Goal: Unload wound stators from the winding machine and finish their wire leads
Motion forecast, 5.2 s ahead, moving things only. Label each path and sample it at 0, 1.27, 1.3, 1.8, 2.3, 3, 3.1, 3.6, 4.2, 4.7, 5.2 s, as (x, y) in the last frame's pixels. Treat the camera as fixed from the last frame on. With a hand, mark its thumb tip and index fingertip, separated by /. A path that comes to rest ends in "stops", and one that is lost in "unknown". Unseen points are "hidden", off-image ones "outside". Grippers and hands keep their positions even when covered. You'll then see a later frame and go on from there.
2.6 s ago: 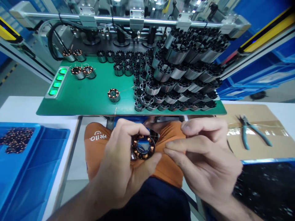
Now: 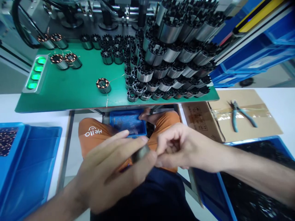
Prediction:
copper-wound stator: (140, 153) (133, 156) (127, 153) (87, 89) stops
copper-wound stator: (59, 61) (59, 61) (59, 61) (59, 61) (45, 62) (138, 116) (146, 113) (144, 125) (143, 138) (139, 140) (127, 139)
left hand: (142, 162)/(151, 153) (129, 156)/(133, 150) (123, 152)/(127, 148) (74, 81)/(58, 65) (48, 65)/(44, 63) (112, 135)/(117, 138) (119, 137)/(122, 144) (134, 127)/(130, 130) (135, 129)/(133, 135) (149, 150)/(137, 127) (139, 133)/(130, 127)
right hand: (152, 163)/(161, 167) (159, 145)/(169, 153) (160, 140)/(167, 146) (140, 153)/(138, 153) (143, 155)/(140, 152) (139, 119)/(135, 101) (150, 115)/(142, 101) (142, 131)/(141, 107) (145, 144)/(142, 112) (140, 145)/(138, 108) (166, 115)/(163, 118)

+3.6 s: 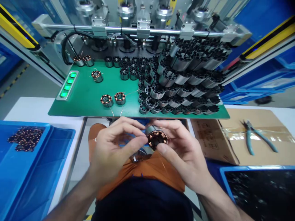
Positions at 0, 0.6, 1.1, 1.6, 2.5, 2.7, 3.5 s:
copper-wound stator: (157, 138) (154, 150) (151, 152) (141, 149) (142, 149) (144, 150) (143, 156)
left hand: (148, 139)/(145, 141) (148, 140)/(145, 146) (160, 162)/(151, 139) (151, 145)/(146, 139) (158, 145)/(143, 145) (158, 145)/(141, 152) (151, 149)/(147, 152)
right hand: (156, 144)/(156, 123) (157, 156)/(155, 126) (152, 156)/(152, 122) (177, 131)/(174, 134) (149, 149)/(149, 135) (148, 145)/(148, 139) (150, 150)/(153, 151)

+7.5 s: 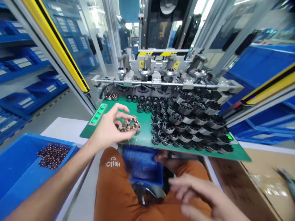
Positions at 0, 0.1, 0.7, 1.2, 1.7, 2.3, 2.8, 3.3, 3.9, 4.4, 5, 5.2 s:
copper-wound stator: (130, 125) (153, 152) (180, 176) (173, 164) (172, 177) (170, 176) (169, 183) (158, 173) (160, 174) (162, 179) (161, 185) (160, 186)
left hand: (135, 130)/(127, 114) (148, 157)/(146, 133) (166, 181)/(162, 185) (152, 168)/(151, 164) (154, 164)/(153, 167) (170, 197)/(156, 160) (170, 191)/(171, 165) (167, 173)/(159, 163) (167, 176)/(164, 166) (169, 179)/(156, 182) (168, 183)/(157, 190) (166, 185)/(163, 183)

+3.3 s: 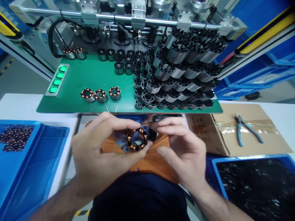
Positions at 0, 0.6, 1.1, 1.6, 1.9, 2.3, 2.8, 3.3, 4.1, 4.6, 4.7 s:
copper-wound stator: (136, 139) (138, 141) (142, 144) (141, 151) (139, 153) (141, 161) (146, 165) (151, 170) (146, 158) stops
left hand: (149, 136)/(140, 127) (149, 139)/(145, 129) (152, 140)/(138, 146) (150, 144)/(138, 153) (148, 147)/(144, 146) (145, 139)/(150, 152) (150, 166)/(150, 161) (155, 175)/(161, 165) (149, 161)/(154, 147) (146, 161)/(158, 159) (148, 160)/(155, 152)
right hand: (155, 139)/(161, 129) (150, 137)/(154, 134) (145, 139)/(145, 133) (149, 141)/(151, 142) (147, 146)/(150, 146) (150, 157)/(152, 158) (153, 162)/(158, 166) (168, 184)/(165, 190) (160, 171)/(177, 185) (159, 165)/(163, 166) (160, 164)/(167, 167)

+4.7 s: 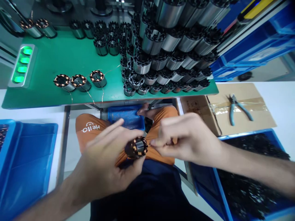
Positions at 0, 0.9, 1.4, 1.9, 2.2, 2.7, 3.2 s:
copper-wound stator: (136, 147) (142, 146) (133, 143) (125, 141) (101, 144) (90, 150) (91, 145)
teal-handled cutting pliers: (235, 106) (235, 106) (235, 106) (192, 128) (146, 151) (131, 146) (126, 142)
left hand: (138, 150)/(145, 141) (140, 146)/(152, 151) unknown
right hand: (151, 153)/(160, 155) (171, 168)/(171, 153) (223, 117)/(232, 106) unknown

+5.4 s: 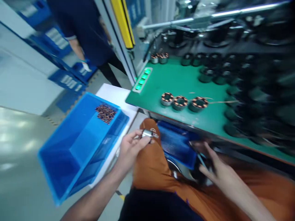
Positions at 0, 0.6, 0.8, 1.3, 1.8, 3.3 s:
copper-wound stator: (167, 99) (167, 99) (167, 99) (165, 100) (176, 148) (186, 151)
copper-wound stator: (147, 136) (91, 116) (90, 115) hidden hidden hidden
teal-handled cutting pliers: (201, 158) (193, 159) (190, 159) (182, 159) (238, 203) (224, 184)
left hand: (149, 134)/(147, 137) (97, 114)/(94, 114) (97, 113)/(95, 112) (166, 104)/(163, 98) (200, 158)/(193, 162) (196, 155)/(193, 155)

